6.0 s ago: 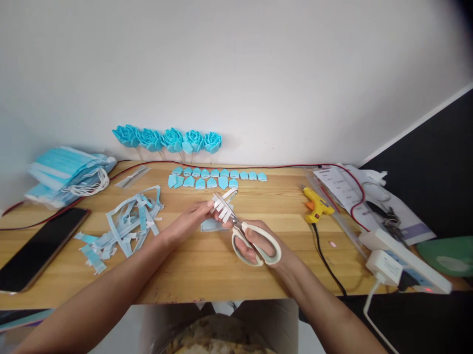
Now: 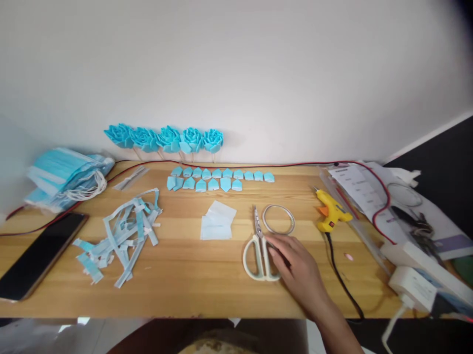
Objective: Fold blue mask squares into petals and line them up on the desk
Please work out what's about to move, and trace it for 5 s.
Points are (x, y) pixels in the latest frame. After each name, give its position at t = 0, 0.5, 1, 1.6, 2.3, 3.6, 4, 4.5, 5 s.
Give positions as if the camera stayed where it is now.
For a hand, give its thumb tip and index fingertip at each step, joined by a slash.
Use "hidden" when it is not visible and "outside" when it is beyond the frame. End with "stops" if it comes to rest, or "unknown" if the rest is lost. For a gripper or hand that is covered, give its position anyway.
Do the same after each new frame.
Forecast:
white-handled scissors: (259, 246) (259, 246) (259, 246) (253, 247) (282, 231) stops
blue and white mask square: (222, 214) (222, 214) (222, 214) (222, 214) (219, 211) (217, 205) (218, 206) (219, 206) (222, 207)
right hand: (273, 250)/(263, 237) (276, 253)/(265, 241) (282, 234)/(273, 230) (251, 257)/(242, 248) (233, 217)/(228, 217) (234, 213)/(230, 210) (233, 213)/(232, 214) (235, 212)/(234, 214) (231, 214)/(230, 193)

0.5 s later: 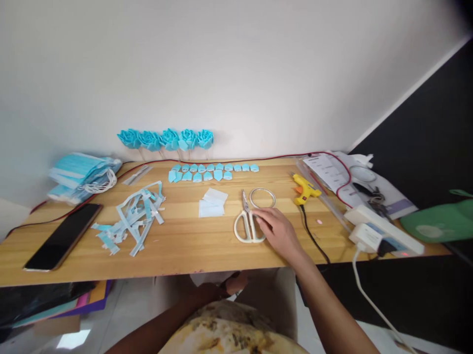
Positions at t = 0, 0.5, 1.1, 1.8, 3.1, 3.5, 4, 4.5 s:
white-handled scissors: (248, 218) (248, 218) (243, 221) (266, 207) stops
blue and white mask square: (215, 198) (215, 198) (215, 198) (214, 196) (212, 187) (212, 187) (213, 187) (216, 189)
right hand: (260, 219)/(252, 213) (266, 208)/(259, 206) (241, 224)/(234, 219) (225, 199)/(222, 200) (226, 191)/(222, 189) (224, 190)/(224, 192) (226, 190)/(225, 193) (223, 193)/(221, 177)

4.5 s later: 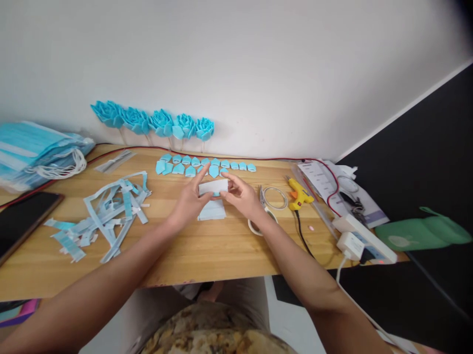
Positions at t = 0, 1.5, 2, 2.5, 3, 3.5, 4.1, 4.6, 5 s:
left hand: (215, 193)/(211, 164) (219, 188)/(219, 195) (213, 182)/(215, 187) (215, 185)/(213, 196) (216, 186)/(214, 195) (216, 187)/(215, 195) (214, 185)/(215, 186) (217, 185)/(218, 185) (215, 183)/(218, 182)
right hand: (222, 192)/(220, 174) (221, 192)/(218, 179) (228, 192)/(220, 176) (221, 193)/(217, 194) (221, 195)/(217, 189) (223, 193)/(217, 194) (229, 186)/(224, 176) (231, 186)/(227, 172) (223, 195)/(215, 191)

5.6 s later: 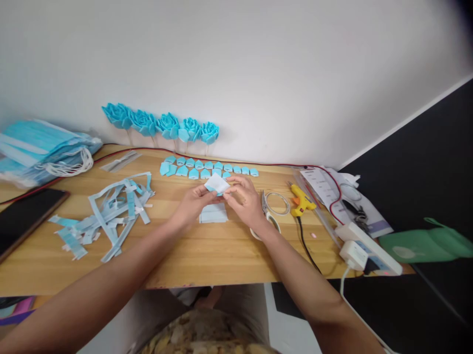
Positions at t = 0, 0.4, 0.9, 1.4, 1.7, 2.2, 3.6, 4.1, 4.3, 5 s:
blue and white mask square: (217, 184) (218, 186) (219, 187) (222, 185) (223, 187) (226, 194) (220, 197) (223, 196) (223, 198) (218, 200)
left hand: (222, 191)/(223, 187) (225, 193)/(224, 189) (221, 197)/(224, 185) (222, 191)/(219, 199) (222, 193)/(216, 203) (227, 196)/(217, 207) (220, 190)/(216, 200) (223, 192)/(214, 206) (225, 194)/(217, 207) (220, 189)/(213, 201)
right hand: (227, 194)/(225, 195) (229, 192)/(228, 193) (227, 193)/(226, 179) (224, 194)/(223, 180) (225, 194)/(222, 179) (227, 192)/(225, 188) (232, 193)/(224, 188) (228, 192)/(223, 185) (225, 194)/(224, 192) (231, 194)/(219, 190)

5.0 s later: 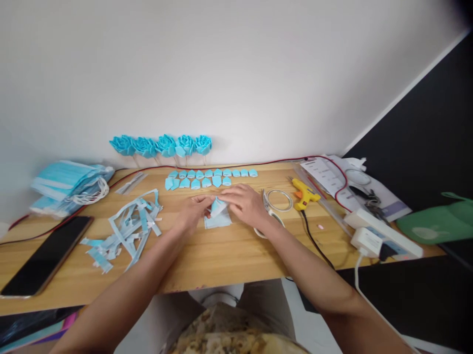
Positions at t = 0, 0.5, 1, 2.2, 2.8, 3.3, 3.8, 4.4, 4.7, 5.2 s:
blue and white mask square: (218, 206) (220, 204) (221, 202) (218, 199) (219, 198) (219, 199) (221, 201) (221, 200) (216, 196) (216, 194)
right hand: (229, 199)/(217, 197) (225, 202)/(220, 187) (225, 198)/(221, 186) (219, 206)/(220, 206) (224, 202)/(224, 206) (227, 194)/(225, 196) (222, 201)/(224, 205) (223, 201)/(225, 206) (229, 196)/(225, 186) (221, 204)/(217, 206)

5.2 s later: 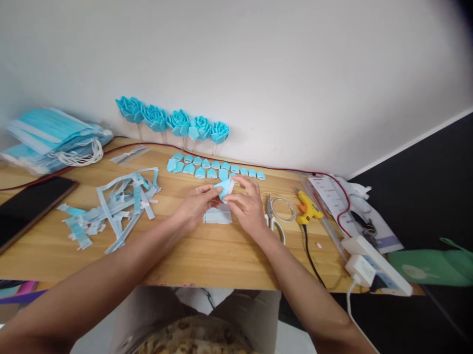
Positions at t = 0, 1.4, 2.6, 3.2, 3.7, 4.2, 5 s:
left hand: (225, 188)/(221, 194) (224, 188)/(225, 191) (231, 194)/(226, 199) (233, 199)/(226, 202) (232, 196)/(226, 201) (231, 194)/(226, 198) (229, 192)/(225, 198)
right hand: (228, 199)/(222, 201) (229, 196)/(228, 197) (240, 189)/(233, 199) (233, 195)/(231, 194) (234, 197)/(224, 193) (236, 197)/(224, 191) (235, 192)/(234, 199)

